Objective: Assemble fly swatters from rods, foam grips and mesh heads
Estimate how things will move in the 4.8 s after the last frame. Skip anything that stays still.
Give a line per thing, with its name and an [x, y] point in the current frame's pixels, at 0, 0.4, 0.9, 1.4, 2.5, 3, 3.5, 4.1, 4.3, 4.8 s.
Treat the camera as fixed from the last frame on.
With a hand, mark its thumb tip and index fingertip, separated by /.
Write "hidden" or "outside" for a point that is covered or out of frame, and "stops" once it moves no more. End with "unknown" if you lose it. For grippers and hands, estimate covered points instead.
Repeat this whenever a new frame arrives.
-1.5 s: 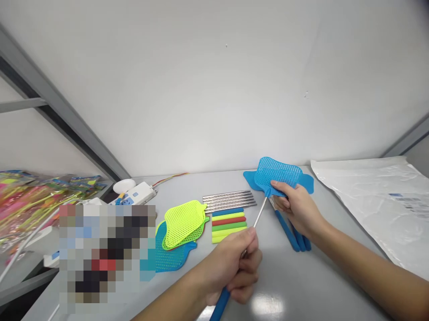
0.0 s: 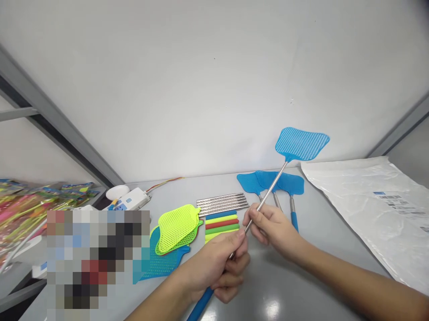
blue telescopic fly swatter: [258, 210] [262, 203] [284, 182] [300, 189] [341, 205] [356, 221] [312, 208] [300, 222] [326, 219] [344, 191]
left hand: [243, 228]/[238, 255] [244, 229]/[236, 254] [236, 231]/[225, 257] [226, 238]/[210, 260] [213, 271]/[203, 296] [204, 314]/outside [178, 277]/[185, 291] [191, 282]/[204, 278] [206, 268]/[214, 268] [260, 257]/[262, 262]
right hand: [250, 205]/[246, 223] [254, 203]/[252, 214] [276, 181]/[270, 193] [281, 194]/[269, 204] [309, 211]/[295, 219] [323, 219]/[308, 231] [308, 203]/[301, 217] [293, 214]/[278, 217] [322, 203]/[321, 225] [325, 191]/[321, 217]

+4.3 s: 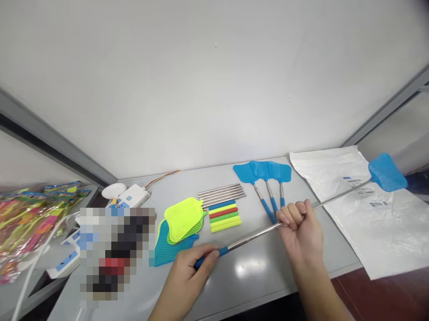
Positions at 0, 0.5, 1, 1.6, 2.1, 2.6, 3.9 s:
blue telescopic fly swatter: [312, 210] [327, 188] [267, 223] [241, 227] [241, 227] [250, 196] [276, 188]
left hand: [219, 252]/[222, 250] [262, 241]/[262, 243] [204, 275]/[210, 272] [195, 270]/[201, 264] [213, 247]/[217, 247] [240, 226]/[242, 218] [268, 222]/[277, 221]
right hand: [309, 196]/[306, 213] [312, 188]/[308, 207] [278, 192]/[269, 192] [269, 195]/[254, 195] [261, 209]/[245, 205] [243, 225]/[234, 216] [277, 193]/[276, 184]

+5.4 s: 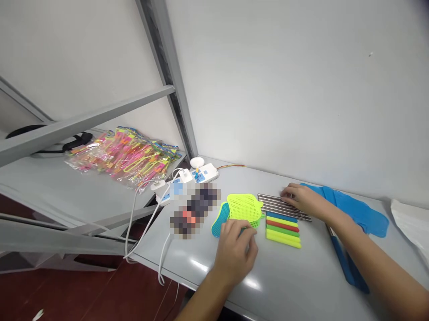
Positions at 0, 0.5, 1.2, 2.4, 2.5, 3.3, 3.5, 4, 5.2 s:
telescopic metal rod: [282, 199] [300, 187] [403, 301] [314, 251] [326, 248] [351, 290] outside [271, 268] [226, 232]
neon yellow foam grip: [284, 242] [283, 245] [287, 269] [281, 248] [288, 248] [294, 279] [294, 299] hidden [224, 277]
left hand: [250, 238]/[258, 234] [265, 253]/[270, 248] [296, 273]/[301, 266] [288, 254]/[296, 245] [290, 255]/[298, 250] [258, 231]/[296, 256] [258, 242]/[299, 270] [269, 270]/[276, 290] [229, 237]/[230, 256]
right hand: [283, 197]/[281, 198] [306, 192]/[304, 191] [395, 310]/[375, 275] [306, 256]/[299, 251] [317, 251]/[307, 243] [402, 237]/[375, 263] [425, 272]/[395, 307] [282, 225]/[265, 237] [242, 200]/[246, 195]

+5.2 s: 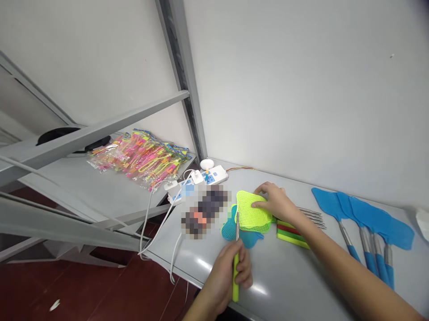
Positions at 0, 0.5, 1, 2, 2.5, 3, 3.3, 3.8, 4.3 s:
telescopic metal rod: [237, 234] [280, 250] [338, 278] [344, 280] [350, 282] [349, 279] [368, 280] [384, 282] [404, 283]
neon yellow foam grip: [236, 278] [270, 300] [285, 309] outside outside outside outside hidden hidden
neon yellow mesh swatter head: [253, 210] [322, 208] [387, 236] [388, 239] [388, 239] [387, 247] outside outside outside
left hand: [241, 238]/[241, 258] [275, 256]/[286, 282] [338, 289]/[347, 316] [344, 285]/[342, 316] [356, 280]/[366, 304] [356, 287]/[347, 311] [359, 297]/[348, 318] [364, 294]/[344, 312] [342, 294]/[323, 309]
right hand: [252, 202]/[256, 197] [338, 208]/[323, 204] [407, 250]/[384, 230] [397, 252]/[372, 240] [388, 253]/[375, 254] [372, 255]/[371, 265] [397, 258]/[381, 267] [408, 265]/[382, 263] outside/[409, 272]

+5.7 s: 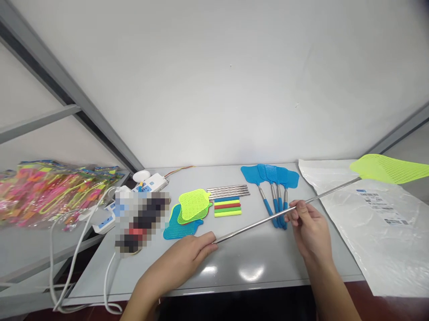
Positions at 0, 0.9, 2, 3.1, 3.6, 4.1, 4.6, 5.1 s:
telescopic metal rod: [282, 213] [293, 205] [296, 199] [265, 212] [235, 212] [218, 210] [217, 207] [240, 213]
neon yellow foam grip: hidden [158, 247] [201, 226] [193, 222] [166, 223] [175, 221] [184, 216] [216, 217]
neon yellow mesh swatter head: [390, 169] [393, 163] hidden [350, 201] [315, 202] [277, 197] [263, 196] [291, 204]
left hand: [217, 246]/[211, 258] [215, 232]/[209, 243] [200, 213]/[204, 227] [189, 210]/[194, 221] [162, 211]/[168, 219] [165, 212]/[172, 219] [177, 205]/[183, 216] [220, 216]/[218, 225]
right hand: [300, 202]/[292, 205] [277, 206]/[270, 209] [265, 205]/[259, 211] [267, 197]/[260, 198] [295, 188]/[285, 185] [289, 196]/[271, 187] [270, 195]/[267, 210] [260, 218]/[256, 214]

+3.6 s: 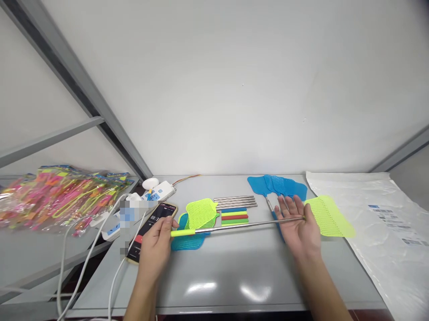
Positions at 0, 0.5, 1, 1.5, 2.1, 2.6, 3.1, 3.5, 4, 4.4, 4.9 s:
telescopic metal rod: [248, 225] [231, 222] [230, 219] [254, 227] [286, 192] [281, 195] [277, 199] [277, 201] [277, 205] stops
neon yellow foam grip: [180, 233] [189, 231] [200, 227] [232, 230] [300, 217] [290, 217] [283, 221] [276, 230] stops
neon yellow mesh swatter head: [328, 218] [288, 211] [274, 209] [303, 219] [275, 172] [272, 178] [273, 184] stops
telescopic metal rod: [233, 197] [233, 197] [233, 197] [233, 197] [233, 197] [233, 197] [233, 197] [233, 201] [232, 193] [234, 236] [233, 259]
left hand: [173, 220]/[177, 228] [176, 221]/[181, 229] [188, 215]/[192, 226] [230, 228]/[227, 237] [275, 234]/[279, 242] [280, 240]/[282, 246] [267, 237]/[269, 240] [229, 241]/[232, 240] [225, 238]/[230, 235] [214, 239]/[220, 235] [224, 274]/[222, 288]
right hand: [306, 202]/[295, 198] [301, 211]/[282, 199] [281, 209]/[279, 225] [272, 232]/[268, 228] [284, 196]/[289, 210] [278, 199]/[283, 209] [272, 199]/[278, 208] [230, 199]/[232, 201] [231, 192]/[232, 193] [243, 235]/[239, 239] [249, 251]/[249, 249]

